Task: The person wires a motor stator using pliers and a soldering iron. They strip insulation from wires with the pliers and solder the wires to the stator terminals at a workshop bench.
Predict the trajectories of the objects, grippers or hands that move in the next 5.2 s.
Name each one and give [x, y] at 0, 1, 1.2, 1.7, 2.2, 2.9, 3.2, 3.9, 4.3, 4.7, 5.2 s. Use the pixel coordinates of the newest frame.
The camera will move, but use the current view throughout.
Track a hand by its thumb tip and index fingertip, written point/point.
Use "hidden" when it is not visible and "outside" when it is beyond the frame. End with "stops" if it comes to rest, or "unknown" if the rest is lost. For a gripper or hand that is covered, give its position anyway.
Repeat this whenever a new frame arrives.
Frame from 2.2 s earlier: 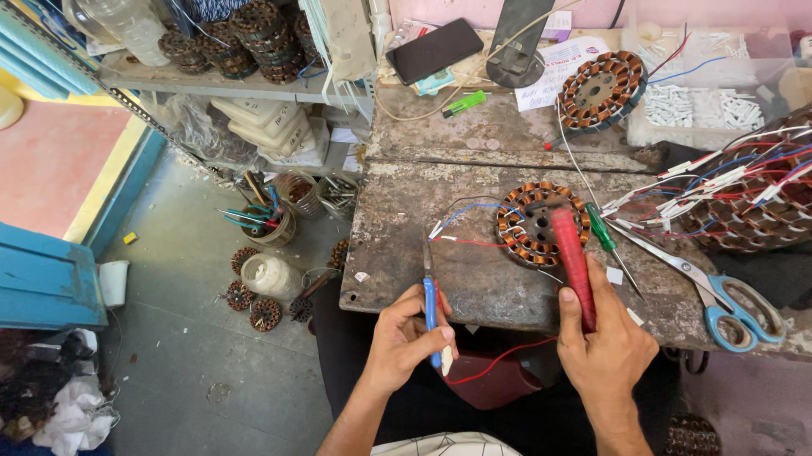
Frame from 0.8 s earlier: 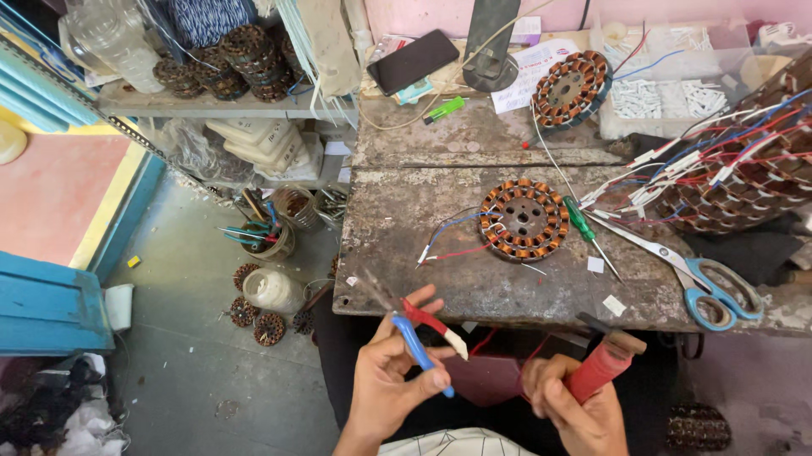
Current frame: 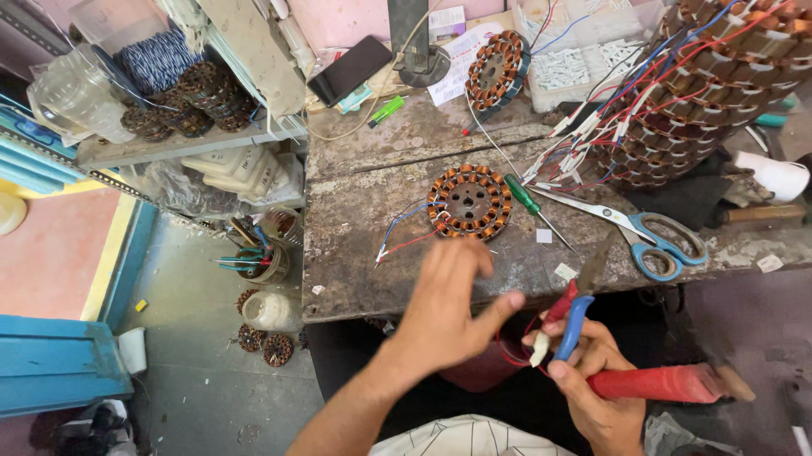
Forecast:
blue and red handled pliers: [575, 308] [588, 310] [586, 309] [586, 316] [589, 343] [601, 354] [572, 346] [523, 334] [468, 314] [405, 327] [379, 327]
red handled soldering tool: [660, 384] [652, 378] [648, 381] [649, 385] [643, 427] [658, 440] [632, 426] [586, 410] [521, 389] [488, 382] [485, 259]
copper-wound motor stator: [468, 203] [361, 160] [348, 141] [362, 127] [353, 132] [341, 140] stops
copper-wound motor stator: hidden hidden hidden hidden outside outside [519, 154] [447, 209] [413, 205] stops
left hand: [515, 300]/[490, 263] [379, 191]/[334, 106] [367, 172]/[325, 87] [371, 155]/[349, 62] [772, 81]/outside [793, 42]/outside [514, 224]/[526, 15] [459, 251]/[445, 142] [459, 358]/[444, 350] [435, 367]/[441, 352] [397, 369]/[415, 361]
right hand: [556, 367]/[578, 389] [574, 358]/[579, 367] [574, 360]/[588, 378] [567, 366]/[589, 390] [573, 403]/[608, 423] [591, 416]/[621, 432] [568, 413]/[608, 425] [520, 400]/[557, 407] [463, 379]/[499, 382] [442, 378]/[442, 361] [453, 282]/[455, 291]

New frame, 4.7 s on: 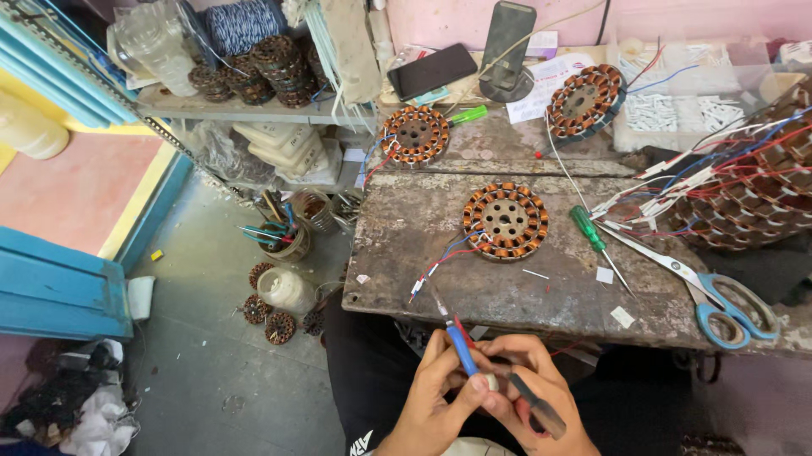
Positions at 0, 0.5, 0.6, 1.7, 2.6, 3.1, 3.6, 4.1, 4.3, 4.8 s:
blue and red handled pliers: [455, 336] [432, 330] [422, 339] [428, 319] [427, 297] [426, 291] [423, 286] [422, 283] [420, 279] [415, 274]
red handled soldering tool: [533, 412] [554, 285] [523, 260] [533, 248] [507, 217] [511, 219] [514, 220] [514, 221] [523, 234] [574, 244]
left hand: [484, 384]/[488, 369] [448, 378]/[462, 373] [442, 388]/[459, 376] [445, 354]/[465, 346] [444, 323]/[463, 319] [443, 317]/[461, 314] [442, 314]/[455, 321] [442, 310]/[448, 322] [439, 306]/[442, 320] [431, 299]/[442, 306]
right hand: [484, 396]/[485, 378] [514, 301]/[513, 310] [489, 278]/[496, 291] [495, 260]/[489, 257] [482, 231]/[482, 232] [486, 228]/[484, 237] [487, 228]/[488, 243] [486, 228]/[487, 242] [494, 250]/[488, 255] [555, 263]/[579, 245]

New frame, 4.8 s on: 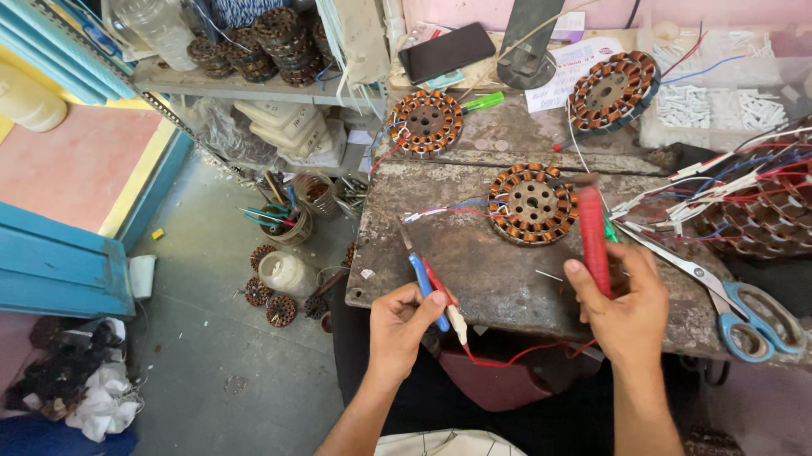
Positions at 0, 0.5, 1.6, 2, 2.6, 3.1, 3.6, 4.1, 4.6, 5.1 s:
red handled soldering tool: [594, 243] [568, 236] [566, 241] [567, 244] [559, 246] [559, 245] [576, 246] [559, 245] stops
right hand: [572, 262]/[598, 244] [555, 256]/[583, 232] [557, 262]/[582, 247] [562, 265]/[581, 248] [552, 268]/[573, 248] [552, 267]/[573, 246] [561, 267]/[586, 248] [551, 269]/[573, 246] stops

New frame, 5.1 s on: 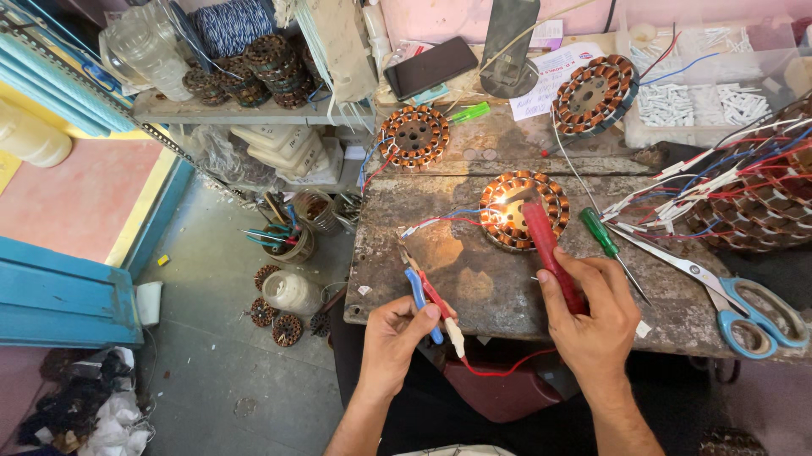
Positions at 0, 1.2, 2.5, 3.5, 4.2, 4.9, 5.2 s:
red handled soldering tool: [547, 248] [551, 261] [549, 261] [557, 263] [549, 261] stops

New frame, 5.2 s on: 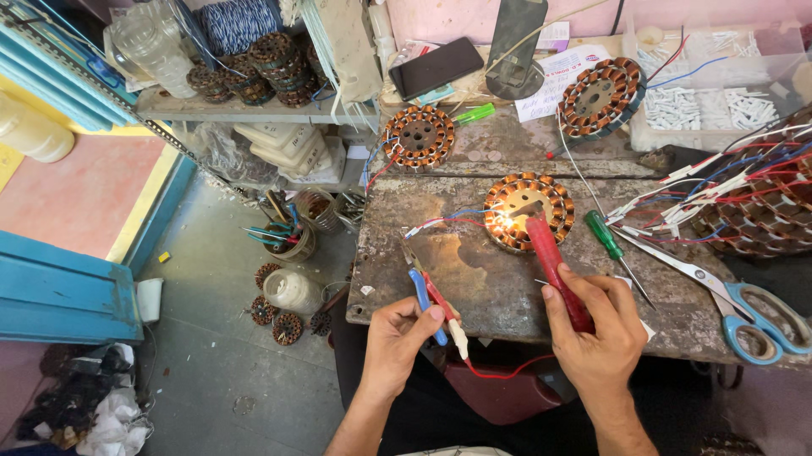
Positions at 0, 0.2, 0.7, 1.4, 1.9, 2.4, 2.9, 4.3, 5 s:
red handled soldering tool: [553, 266] [553, 265] [563, 274] [558, 281] [558, 281] [567, 282] [558, 280] [555, 279] [551, 280]
right hand: [546, 288]/[566, 266] [549, 288]/[569, 268] [560, 297]/[581, 280] [555, 306]/[576, 285] [555, 306]/[575, 286] [561, 305]/[584, 286] [555, 304]/[574, 284] [552, 304]/[571, 283] [548, 305]/[568, 284]

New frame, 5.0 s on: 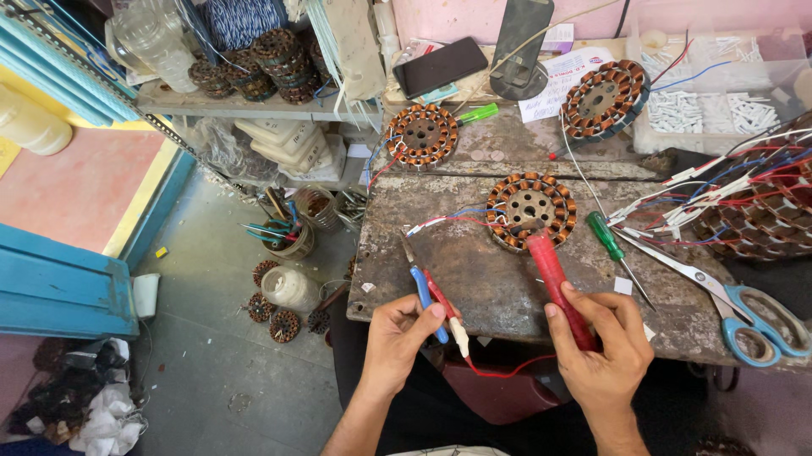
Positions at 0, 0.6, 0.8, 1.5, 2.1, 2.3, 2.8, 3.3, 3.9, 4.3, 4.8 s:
red handled soldering tool: [554, 281] [556, 281] [572, 287] [555, 281] [556, 281] [556, 281] [555, 281] [556, 281] [555, 281] [557, 282] [566, 283]

